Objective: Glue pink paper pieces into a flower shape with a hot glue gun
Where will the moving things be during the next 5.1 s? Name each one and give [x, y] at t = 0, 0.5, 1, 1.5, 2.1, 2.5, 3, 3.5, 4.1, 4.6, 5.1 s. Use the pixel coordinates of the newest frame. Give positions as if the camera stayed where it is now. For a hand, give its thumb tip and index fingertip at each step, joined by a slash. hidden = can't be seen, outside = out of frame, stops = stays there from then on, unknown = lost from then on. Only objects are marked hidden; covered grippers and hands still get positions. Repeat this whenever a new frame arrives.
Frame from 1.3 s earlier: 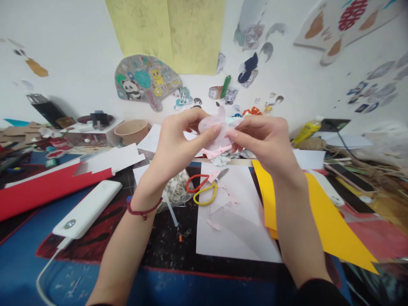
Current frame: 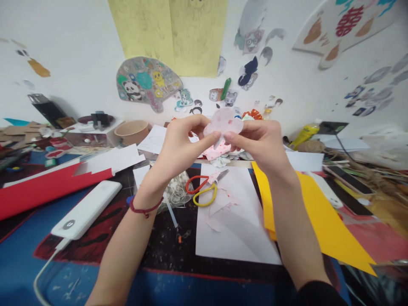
pale pink patterned paper cutout: [224, 124] [223, 123] [221, 122] [222, 124] [218, 112] [231, 118] [223, 132] [228, 119] [226, 138] [224, 145] [224, 147]
left hand: [225, 134]/[217, 139] [223, 131]/[214, 136] [222, 128]/[212, 131] [222, 130]/[214, 129] [212, 122]/[209, 125] [233, 139]/[233, 134] [217, 130]/[214, 131] [233, 139]/[232, 136] [222, 135]/[220, 137] [219, 145]/[218, 147] [217, 145]/[217, 145]
right hand: [224, 137]/[227, 142] [239, 130]/[237, 138] [228, 142]/[231, 144] [229, 133]/[230, 133] [232, 123]/[224, 136] [234, 122]/[233, 140] [228, 134]/[230, 137] [235, 122]/[226, 140] [232, 129]/[230, 136] [229, 134]/[230, 136] [230, 140]/[230, 140]

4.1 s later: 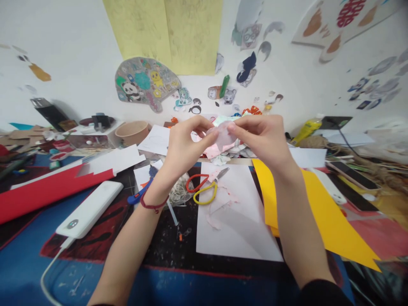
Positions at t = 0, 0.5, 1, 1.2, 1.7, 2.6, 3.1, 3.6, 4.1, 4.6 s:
pale pink patterned paper cutout: [223, 135] [222, 143] [221, 145] [217, 146] [215, 153] [213, 148] [213, 151] [213, 151] [213, 149] [212, 143]
left hand: [219, 132]/[216, 134] [216, 143]/[216, 145] [215, 142]/[214, 143] [208, 137]/[209, 134] [214, 151]/[215, 152] [212, 142]/[211, 143] [213, 143]/[213, 142] [213, 142]/[211, 143] [214, 141]/[212, 141] [213, 143]/[209, 146]
right hand: [228, 126]/[227, 133] [226, 131]/[227, 133] [228, 137]/[227, 137] [226, 140]/[225, 140] [218, 143]/[217, 145] [219, 148]/[222, 150] [219, 149]/[222, 152] [220, 150]/[222, 152] [216, 151]/[223, 155] [211, 145]/[220, 152]

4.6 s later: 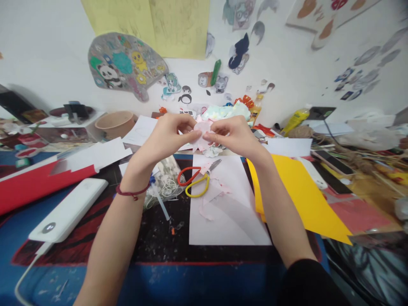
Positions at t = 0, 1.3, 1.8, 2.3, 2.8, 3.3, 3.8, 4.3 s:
pale pink patterned paper cutout: [202, 133] [203, 130] [205, 127] [203, 130] [203, 131] [197, 120] [159, 106] [140, 99]
yellow paper sheets: [298, 196] [298, 196] [298, 196] [298, 196] [298, 196] [298, 196] [285, 192] [287, 191]
left hand: [203, 133]/[199, 136] [203, 129]/[192, 136] [201, 126]/[200, 128] [201, 131]/[199, 133] [200, 131]/[199, 133] [191, 121]/[188, 123] [159, 108]/[156, 110] [134, 102]/[135, 105]
right hand: [201, 135]/[212, 143] [206, 144]/[210, 135] [211, 129]/[215, 135] [209, 131]/[213, 136] [209, 132]/[212, 136] [216, 124]/[215, 129] [269, 220]/[267, 193] [292, 225]/[282, 203]

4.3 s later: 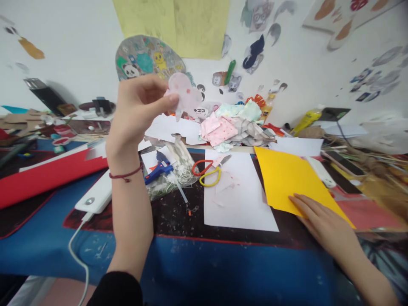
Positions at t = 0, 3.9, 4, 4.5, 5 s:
pale pink patterned paper cutout: [184, 94] [241, 172] [243, 174] [240, 180] [240, 181]
yellow paper sheets: [295, 184] [316, 191] [317, 192] [315, 190] [322, 193]
left hand: [184, 96]/[176, 100] [238, 164]/[240, 167] [237, 167]/[242, 168] [232, 172]/[237, 174] [232, 172]/[240, 174]
right hand: [298, 215]/[289, 195] [320, 221]/[372, 223] [321, 220]/[357, 216] [312, 213]/[340, 206] [259, 212]/[267, 195]

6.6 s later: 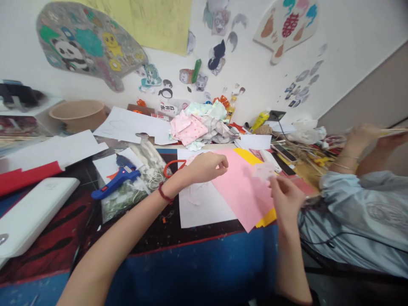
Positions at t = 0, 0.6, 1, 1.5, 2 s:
yellow paper sheets: [260, 183] [260, 183] [269, 176] [269, 175] [260, 185]
plain pink paper sheet: [245, 187] [247, 183] [249, 183] [252, 181] [259, 186]
left hand: [225, 169]/[226, 169] [215, 151]/[208, 155] [216, 149]/[210, 157] [213, 147]/[205, 154] [210, 143]/[211, 150]

